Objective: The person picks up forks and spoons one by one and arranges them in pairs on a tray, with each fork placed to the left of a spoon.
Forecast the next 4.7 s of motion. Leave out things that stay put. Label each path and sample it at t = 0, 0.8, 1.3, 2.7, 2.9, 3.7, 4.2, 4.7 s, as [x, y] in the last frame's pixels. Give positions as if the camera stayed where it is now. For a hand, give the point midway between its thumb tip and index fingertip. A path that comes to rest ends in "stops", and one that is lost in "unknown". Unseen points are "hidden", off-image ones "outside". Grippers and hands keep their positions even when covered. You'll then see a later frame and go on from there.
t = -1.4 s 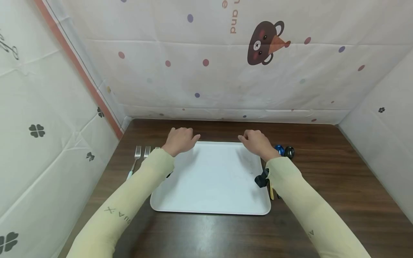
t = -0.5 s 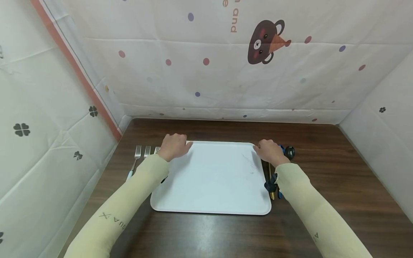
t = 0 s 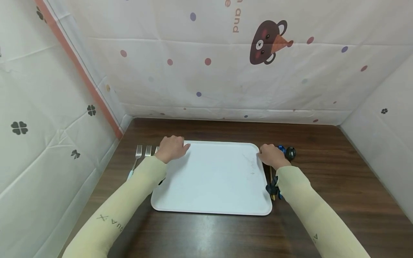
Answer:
fork with green handle: [148, 153] [148, 153] [148, 153] [148, 153] [148, 153] [142, 171] [142, 171] [144, 167]
left hand: [185, 148] [175, 149] [169, 150] [141, 167] [139, 169] [139, 178] [139, 177] [143, 173]

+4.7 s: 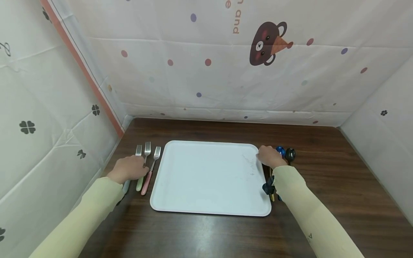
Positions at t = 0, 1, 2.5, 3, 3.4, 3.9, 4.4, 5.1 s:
fork with green handle: [144, 166] [165, 169] [173, 172] stops
left hand: [142, 172] [164, 172] [172, 175] [162, 168] stops
right hand: [261, 157] [261, 157] [261, 157] [261, 157] [261, 157] [261, 157] [264, 158] [272, 163]

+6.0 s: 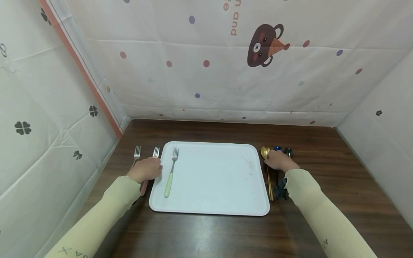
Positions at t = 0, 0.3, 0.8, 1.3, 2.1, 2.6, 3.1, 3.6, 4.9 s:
long gold spoon: [268, 173] [268, 173] [269, 172] [266, 168] [255, 168] [247, 169] [239, 170] [231, 171] [216, 173]
right hand: [271, 163] [271, 164] [271, 162] [269, 158] [254, 158] [247, 160] [239, 160] [232, 162] [217, 164]

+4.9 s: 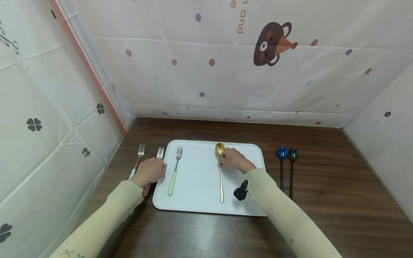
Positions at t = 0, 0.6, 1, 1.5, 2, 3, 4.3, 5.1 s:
long gold spoon: [221, 172] [214, 173] [211, 174] [207, 174] [203, 173] [196, 173] [192, 171] [190, 172]
right hand: [222, 163] [216, 165] [213, 164] [209, 165] [206, 164] [199, 164] [195, 163] [193, 164]

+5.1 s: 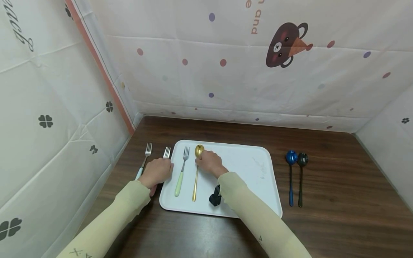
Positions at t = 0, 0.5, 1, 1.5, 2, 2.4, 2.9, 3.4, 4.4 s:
right hand: [200, 165] [200, 165] [201, 164] [201, 164] [205, 161] [208, 161] [213, 160] [220, 160] [237, 158]

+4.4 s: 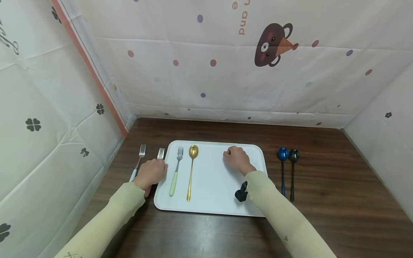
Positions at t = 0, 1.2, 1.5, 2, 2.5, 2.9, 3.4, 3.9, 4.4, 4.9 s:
fork with pink handle: [148, 188] [148, 188] [148, 188] [148, 188] [148, 188] [148, 188] [148, 188] [153, 173] stops
left hand: [163, 169] [164, 169] [164, 169] [163, 169] [163, 170] [163, 169] [163, 169] [154, 168] stops
right hand: [230, 156] [252, 155] [259, 153] [264, 156] stops

